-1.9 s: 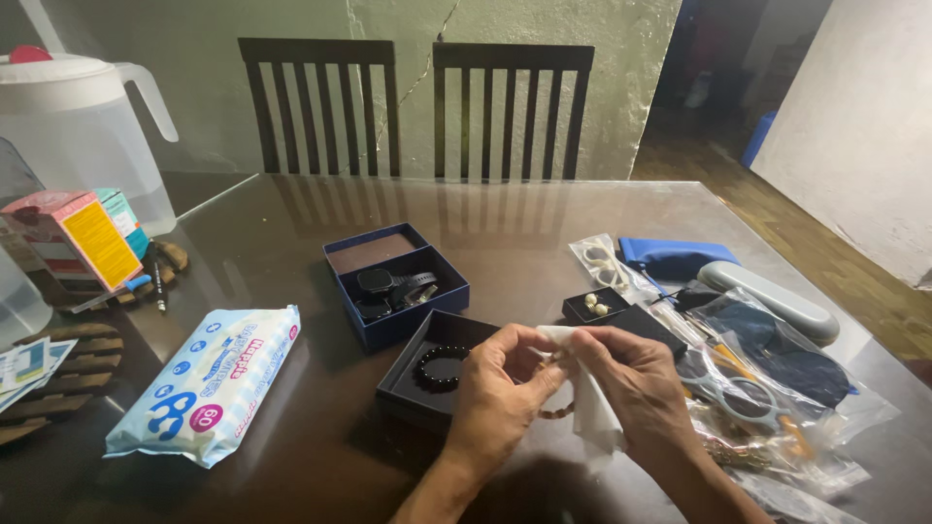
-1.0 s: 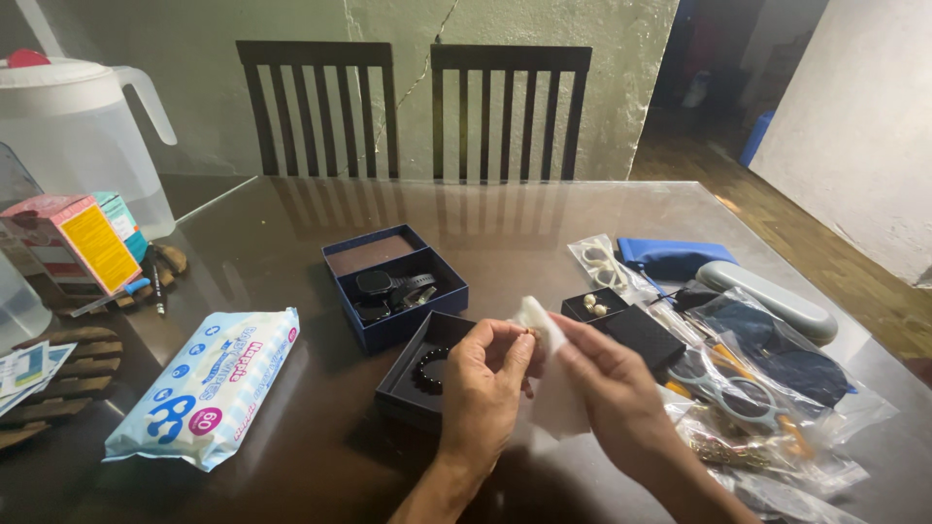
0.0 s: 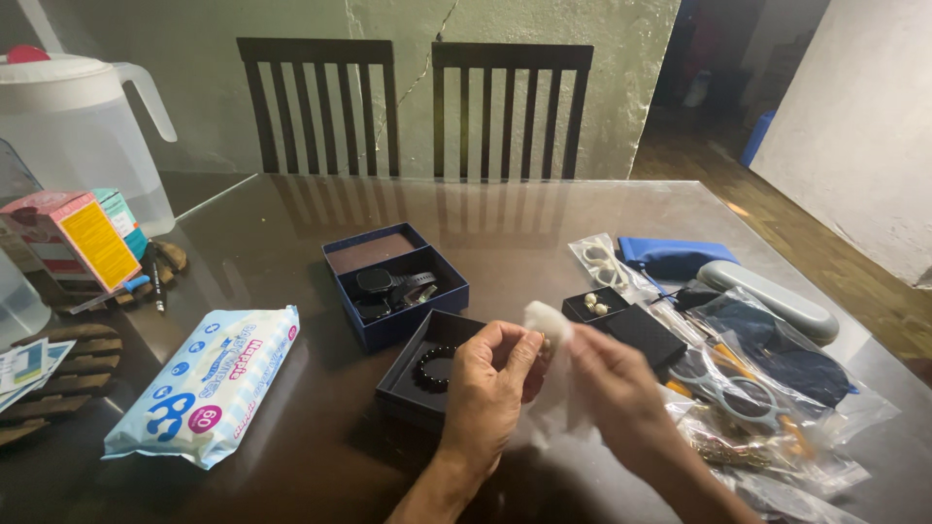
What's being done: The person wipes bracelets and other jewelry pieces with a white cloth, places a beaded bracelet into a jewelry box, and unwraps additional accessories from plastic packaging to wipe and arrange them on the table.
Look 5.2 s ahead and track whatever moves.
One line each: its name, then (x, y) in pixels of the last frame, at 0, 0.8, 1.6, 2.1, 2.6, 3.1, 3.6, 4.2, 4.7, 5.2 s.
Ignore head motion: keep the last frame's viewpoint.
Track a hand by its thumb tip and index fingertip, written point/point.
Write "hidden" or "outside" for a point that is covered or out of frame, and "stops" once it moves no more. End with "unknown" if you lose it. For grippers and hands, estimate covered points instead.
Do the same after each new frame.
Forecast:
white wipe cloth: (553, 373) (583, 381) (540, 337) (562, 342) (545, 350) (569, 358) (559, 375) (549, 381) (570, 376) (543, 385)
tan beaded bracelet: (543, 354) (552, 378) (530, 372) (534, 376) (538, 380) (542, 383) (538, 369) (538, 381) (558, 376) (528, 370)
left hand: (537, 335)/(544, 349) (544, 344)/(556, 362) (527, 340)/(536, 350) (554, 361)/(552, 357) (535, 336)/(540, 340) (538, 348)/(537, 351) (529, 337)/(524, 325) (542, 346)/(545, 344) (551, 355)/(560, 354) (521, 336)/(531, 334)
right hand: (574, 343)/(542, 338) (599, 322)/(570, 340) (560, 356)/(537, 338) (573, 344)/(558, 350) (553, 363)/(541, 351) (581, 339)/(557, 339) (558, 352)/(538, 354) (568, 350)/(542, 358) (593, 327)/(568, 347) (552, 358)/(527, 355)

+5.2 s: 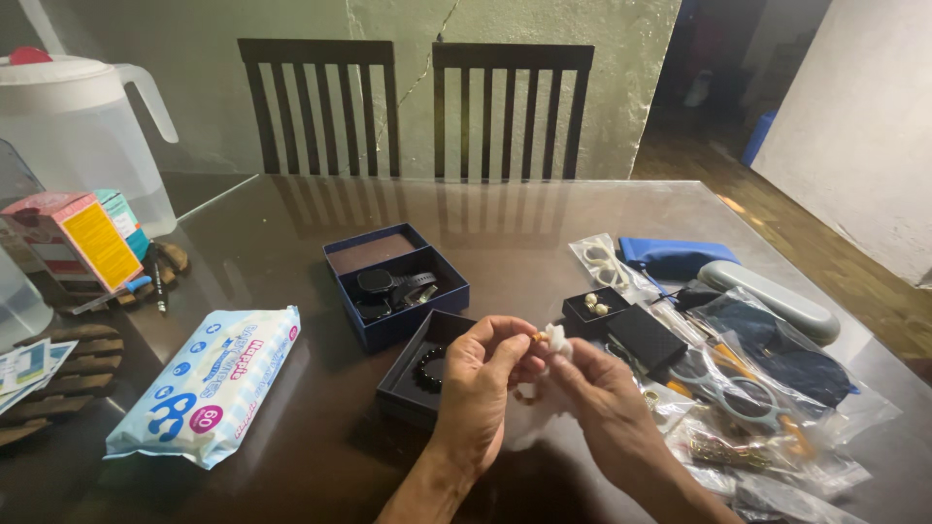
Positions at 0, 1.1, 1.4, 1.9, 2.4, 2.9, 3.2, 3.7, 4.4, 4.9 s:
white wipe cloth: (545, 386) (567, 386) (573, 373) (563, 365) (572, 395) (562, 366) (570, 358) (560, 381) (582, 365) (568, 368)
left hand: (523, 337)/(533, 335) (550, 351)/(557, 353) (538, 340)/(545, 343) (536, 339)/(544, 340) (550, 345)/(558, 349) (535, 345)/(540, 340) (556, 357)/(553, 346) (525, 331)/(528, 330) (531, 338)/(529, 330) (541, 342)/(540, 336)
right hand: (555, 358)/(529, 356) (576, 340)/(557, 380) (600, 331)/(564, 350) (566, 345)/(550, 355) (586, 334)/(558, 359) (558, 353)/(535, 358) (565, 351)/(551, 361) (567, 349)/(539, 349) (601, 324)/(567, 334) (559, 352)/(540, 345)

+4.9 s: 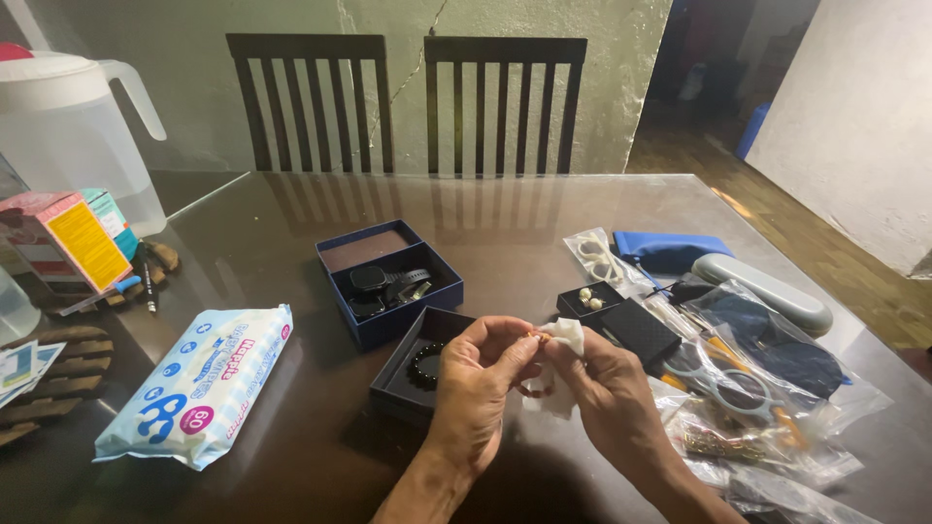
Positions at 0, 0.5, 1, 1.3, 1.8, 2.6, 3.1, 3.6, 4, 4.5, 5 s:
white wipe cloth: (561, 364) (578, 385) (545, 381) (553, 383) (563, 385) (548, 389) (541, 366) (551, 374) (545, 346) (565, 383) (549, 371)
left hand: (532, 338)/(531, 332) (561, 363)/(566, 345) (532, 337)/(534, 340) (530, 337)/(533, 333) (542, 348)/(549, 344) (533, 335)/(535, 330) (523, 332)/(520, 324) (530, 335)/(525, 324) (533, 339)/(529, 334) (543, 349)/(543, 338) (532, 340)/(531, 339)
right hand: (551, 348)/(532, 341) (574, 337)/(551, 371) (549, 355)/(523, 373) (548, 349)/(538, 380) (570, 334)/(541, 361) (544, 358)/(527, 375) (548, 350)/(514, 352) (548, 356)/(534, 365) (537, 361)/(534, 328) (554, 351)/(556, 361) (563, 339)/(550, 329)

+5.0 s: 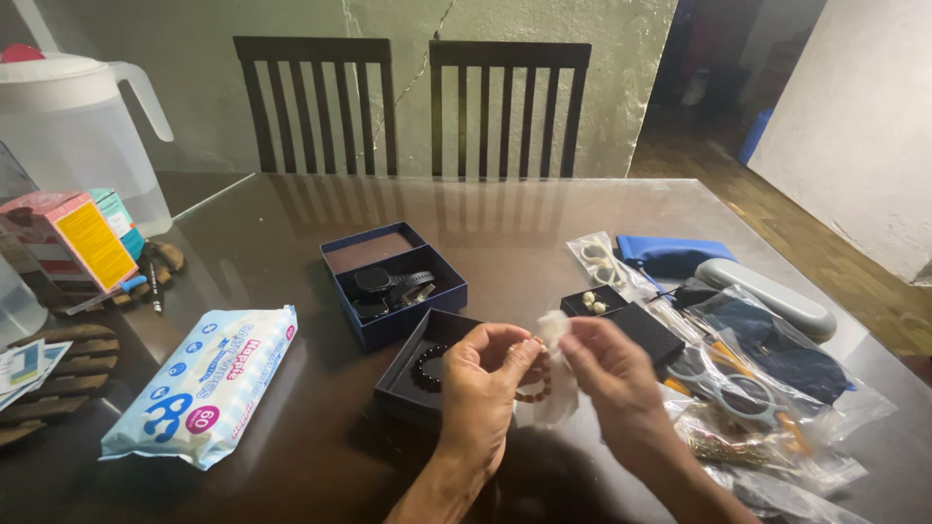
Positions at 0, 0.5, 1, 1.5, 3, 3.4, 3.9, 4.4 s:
white wipe cloth: (552, 373) (558, 387) (546, 387) (557, 396) (553, 426) stops
tan beaded bracelet: (532, 371) (544, 378) (535, 367) (549, 378) (446, 342) (427, 371) (397, 378) (412, 364)
left hand: (535, 342)/(534, 341) (543, 342)/(540, 345) (523, 335)/(518, 335) (548, 345)/(546, 343) (461, 305)/(465, 313) (446, 330)/(456, 335) (417, 344)/(416, 342) (426, 321)/(431, 325)
right hand: (566, 341)/(552, 331) (554, 350)/(541, 356) (561, 351)/(538, 348) (570, 341)/(544, 343) (527, 402)/(531, 384) (482, 385)/(474, 359) (451, 370)/(453, 363) (430, 363)/(433, 349)

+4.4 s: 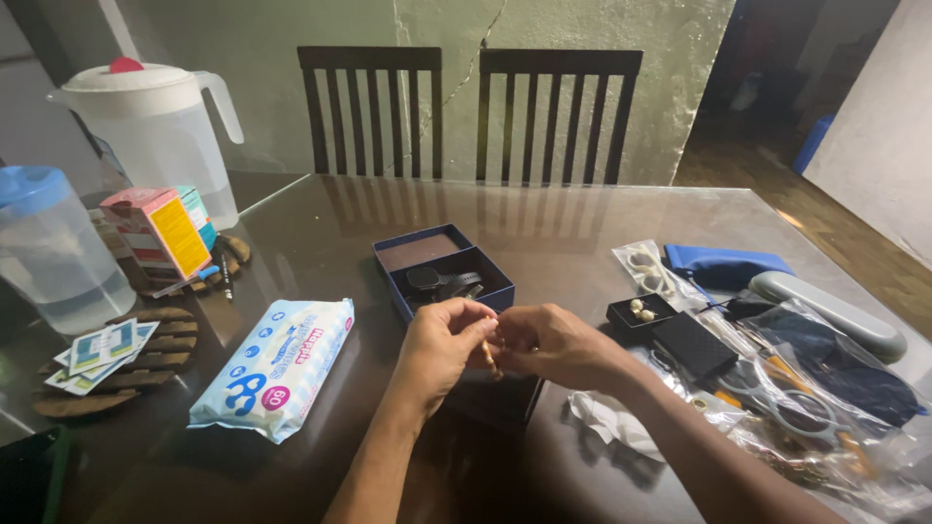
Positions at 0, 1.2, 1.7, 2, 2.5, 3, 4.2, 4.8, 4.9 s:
white wipe cloth: (612, 425) (612, 425) (612, 425) (612, 425) (612, 425) (663, 405) (635, 347) (655, 382) (641, 382)
thin silvery bracelet: hidden hidden hidden hidden (703, 352) (616, 380) (597, 344) (600, 378) (607, 370)
left hand: (493, 319)/(497, 323) (450, 346)/(470, 332) (520, 344)/(515, 329) (597, 406)/(592, 381) (631, 394)/(617, 347) (612, 371)/(622, 377) (614, 361)/(611, 336) (595, 348)/(595, 328) (603, 355)/(604, 332)
right hand: (495, 358)/(496, 346) (609, 350)/(608, 344) (693, 399)/(691, 393) (686, 394)/(682, 386) (698, 340)/(687, 322) (624, 418)/(619, 375) (626, 366)/(604, 360) (652, 353)/(633, 354) (644, 363)/(620, 352)

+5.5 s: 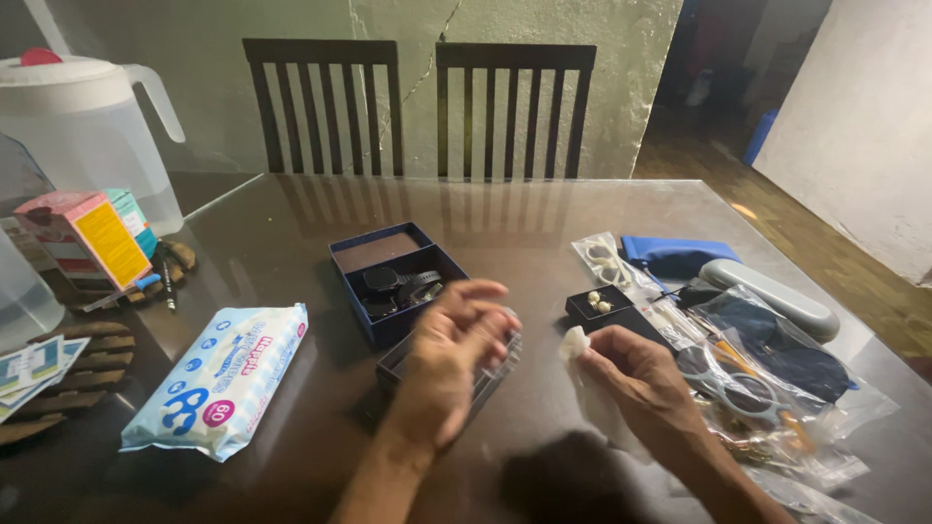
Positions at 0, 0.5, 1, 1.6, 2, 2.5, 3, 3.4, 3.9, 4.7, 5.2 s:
white wipe cloth: (591, 386) (527, 418) (527, 418) (527, 418) (527, 418) (527, 418) (527, 418) (527, 418) (527, 418) (527, 418) (509, 398)
tan beaded bracelet: (440, 367) (440, 367) (415, 366) (445, 355) (456, 361) (452, 351) (442, 355) (442, 356) (450, 352) (449, 350) (456, 353)
black beaded bracelet: (460, 341) (460, 341) (446, 345) (430, 350) (447, 352) (463, 362) (457, 362) (453, 363) hidden hidden (452, 358)
thin silvery bracelet: (507, 349) (409, 299) (391, 295) (402, 300) (413, 326) hidden hidden hidden hidden hidden hidden
left hand: (498, 318)/(502, 298) (407, 294)/(410, 273) (388, 291)/(388, 269) (416, 306)/(414, 286) (423, 332)/(422, 304) (394, 346)/(419, 323) (399, 349)/(431, 336) (413, 343)/(438, 339) (418, 350)/(443, 338) (414, 346)/(446, 341) (448, 307)/(462, 289)
right hand: (581, 356)/(577, 363) (464, 381)/(455, 374) (440, 355)/(449, 353) (474, 344)/(478, 344) (448, 345)/(454, 341) (460, 326)/(465, 321) (453, 360)/(452, 349) (454, 345)/(464, 342) (456, 352)/(478, 352) (474, 347)/(471, 348) (531, 408)/(531, 392)

